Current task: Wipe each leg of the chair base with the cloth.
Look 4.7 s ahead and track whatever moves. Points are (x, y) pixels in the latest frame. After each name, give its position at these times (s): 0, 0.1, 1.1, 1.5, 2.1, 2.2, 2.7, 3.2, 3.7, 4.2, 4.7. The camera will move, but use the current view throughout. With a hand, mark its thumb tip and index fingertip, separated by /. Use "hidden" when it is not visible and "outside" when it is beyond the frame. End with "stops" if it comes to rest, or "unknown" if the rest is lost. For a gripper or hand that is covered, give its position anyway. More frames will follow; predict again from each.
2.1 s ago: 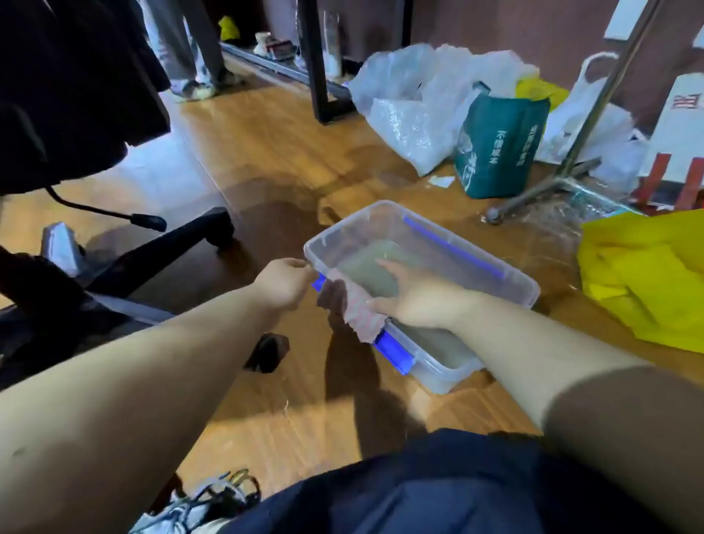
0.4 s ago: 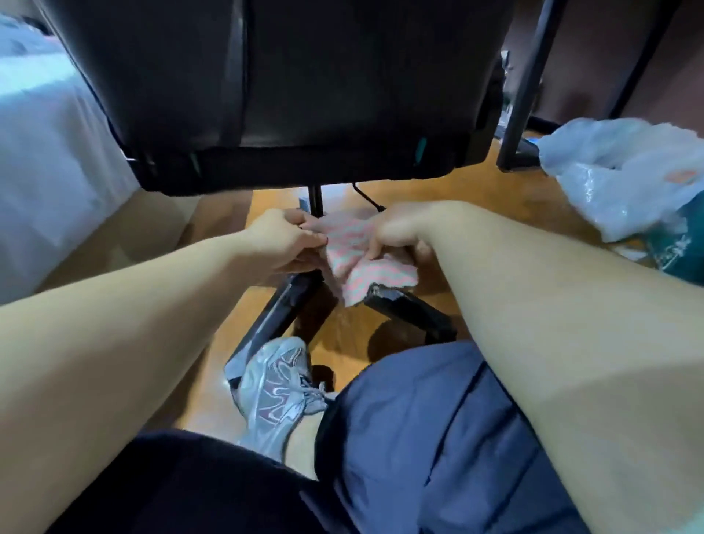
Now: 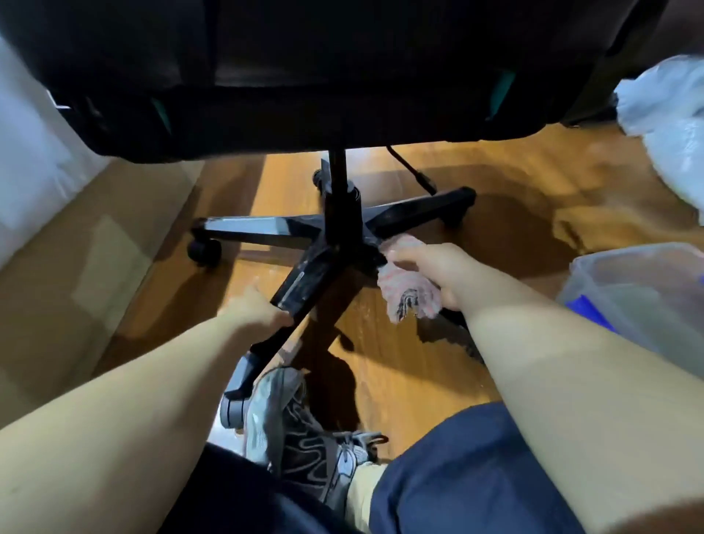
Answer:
pink striped cloth: (405, 284) (417, 283) (422, 248) (428, 214) (441, 142) (438, 142) (378, 127) (321, 127) (331, 145) (364, 229) (320, 259)
black wheeled office chair: (342, 211) (342, 212) (391, 190) (386, 190) (394, 200) (393, 204) (333, 201) (292, 197) (307, 204) (308, 198) (307, 196)
left hand: (288, 319)/(261, 301) (287, 338)/(262, 337) (320, 282)/(299, 279) (329, 289)/(306, 284) (340, 309)/(318, 305) (340, 314)/(318, 310) (341, 316)/(311, 316) (315, 308)/(284, 310) (328, 309)/(299, 312) (289, 262)/(288, 260) (292, 272)/(325, 285)
right hand: (388, 258)/(404, 268) (401, 261)/(419, 270) (428, 255)/(434, 230) unknown

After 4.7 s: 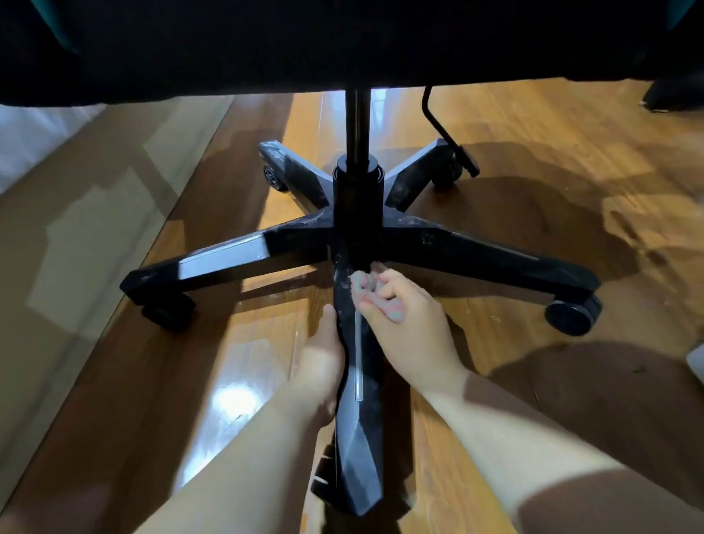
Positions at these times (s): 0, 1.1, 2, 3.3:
pink striped cloth: (374, 293) (364, 283) (348, 459) (365, 363)
left hand: (328, 305)/(374, 326) (334, 305)/(365, 326) (314, 349)/(333, 360) (354, 354)/(327, 332)
right hand: (360, 292)/(372, 306) (369, 306)/(360, 266) (352, 490)/(317, 487) (406, 367)/(392, 330)

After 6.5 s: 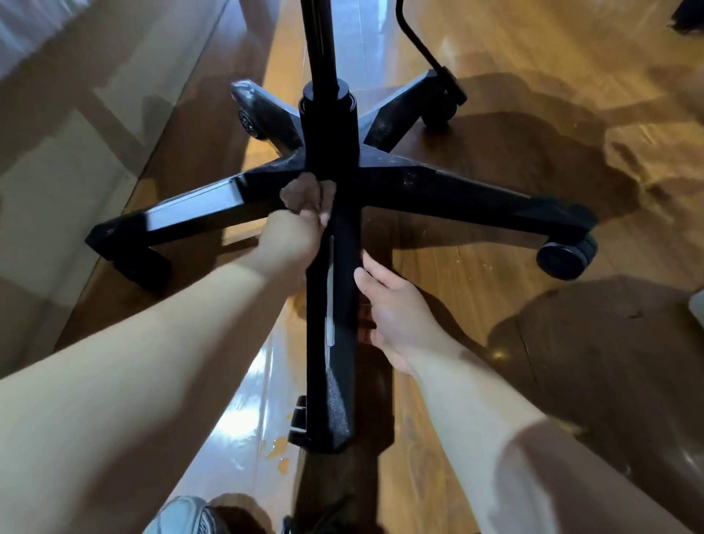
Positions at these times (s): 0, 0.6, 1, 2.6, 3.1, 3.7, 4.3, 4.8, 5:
pink striped cloth: (309, 198) (331, 194) (366, 194) (333, 185) (333, 194) (293, 245) (289, 309) (300, 400) (298, 274)
left hand: (307, 204)/(315, 217) (324, 198)/(341, 185) (356, 191)/(363, 193) (303, 242)/(313, 238) (304, 243)/(312, 242) (247, 265)/(261, 260) (234, 266)/(250, 260) (237, 257)/(251, 255) (248, 267)/(261, 264)
right hand: (355, 270)/(354, 249) (353, 270)/(353, 248) (353, 279)/(352, 253) (338, 201)/(346, 185) (353, 213)/(342, 200) (279, 231)/(298, 250) (275, 327)/(296, 348) (283, 354)/(288, 341) (295, 282)/(289, 282)

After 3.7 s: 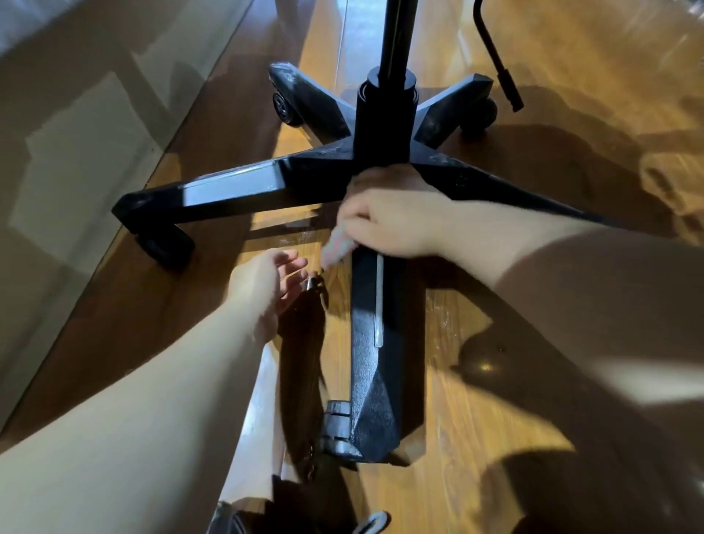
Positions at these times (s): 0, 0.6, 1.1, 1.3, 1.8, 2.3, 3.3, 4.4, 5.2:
pink striped cloth: (342, 240) (338, 308) (340, 406) (347, 272) (378, 378) (366, 477) (378, 426) (391, 228) (393, 207)
left hand: (283, 256)/(297, 252) (268, 256)/(284, 252) (276, 246)/(290, 246) (289, 258)/(302, 257) (350, 350)/(353, 326) (352, 456)/(361, 436) (326, 441)/(322, 426) (342, 238)/(364, 233) (337, 245)/(355, 224)
right hand: (332, 224)/(345, 246) (322, 325)/(342, 351) (328, 356)/(329, 342) (345, 280)/(333, 279) (383, 412)/(374, 383) (394, 474)/(370, 448) (408, 449)/(403, 413) (398, 205)/(390, 190) (406, 168)/(400, 176)

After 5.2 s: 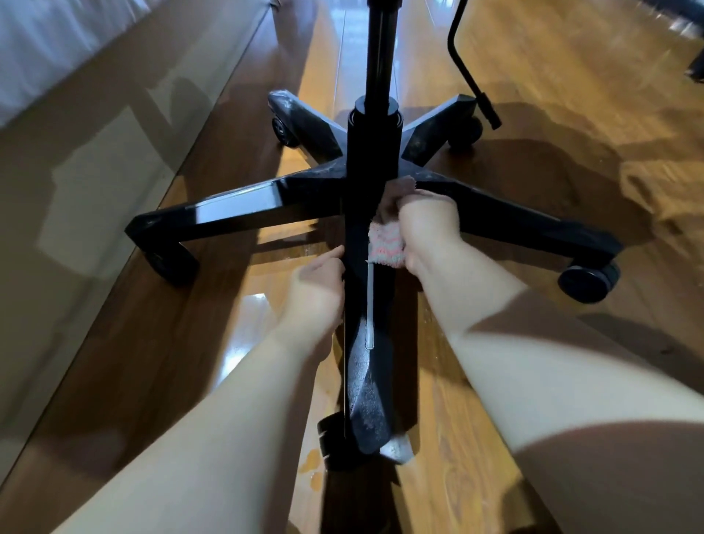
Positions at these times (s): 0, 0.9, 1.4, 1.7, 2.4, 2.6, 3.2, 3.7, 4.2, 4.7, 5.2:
pink striped cloth: (388, 226) (368, 192) (371, 200) (358, 201) (329, 202) (332, 238) (357, 288) (359, 377) (369, 412) (346, 380) (399, 425)
left hand: (337, 262)/(353, 242) (360, 166)/(352, 185) (375, 172)/(384, 203) unknown
right hand: (399, 189)/(393, 196) (392, 217)/(392, 196) (346, 272)/(388, 225) (344, 271)/(385, 224) (374, 238)/(392, 226) (385, 240)/(396, 229) (394, 334)/(395, 299) (407, 360)/(395, 334) (407, 384)/(392, 356) (375, 398)/(380, 456) (407, 453)/(398, 449)

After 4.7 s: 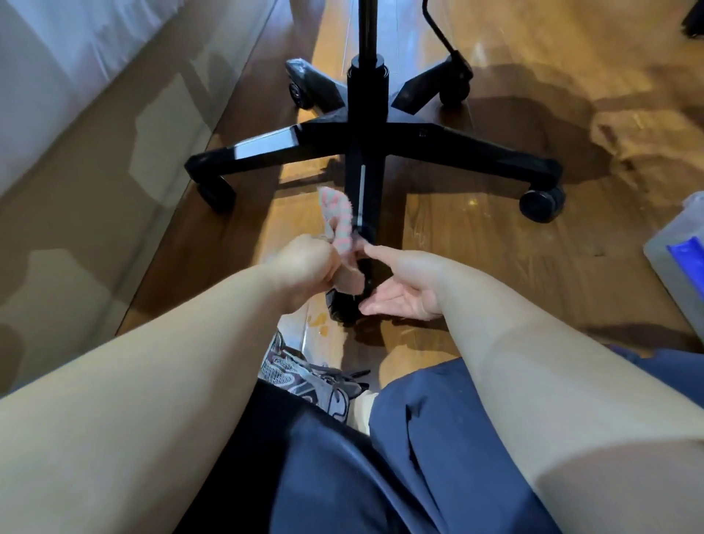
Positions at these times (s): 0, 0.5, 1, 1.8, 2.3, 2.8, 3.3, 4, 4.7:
pink striped cloth: (341, 237) (378, 276) (368, 261) (371, 125) (362, 120) (346, 131) (339, 130) (364, 152) (389, 173)
left hand: (338, 279)/(356, 265) (332, 278)/(335, 258) (334, 264)/(342, 261) (329, 193)/(346, 170) (335, 196)/(350, 174) (325, 201)/(338, 178) (319, 204)/(327, 192) (342, 156)/(335, 138) (363, 167)/(350, 145)
right hand: (361, 253)/(366, 300) (383, 295)/(376, 289) (378, 278)/(364, 274) (386, 130)/(393, 123) (378, 126)/(376, 120) (365, 127)/(350, 107) (354, 120)/(347, 119) (374, 145)/(375, 139) (380, 142)/(363, 152)

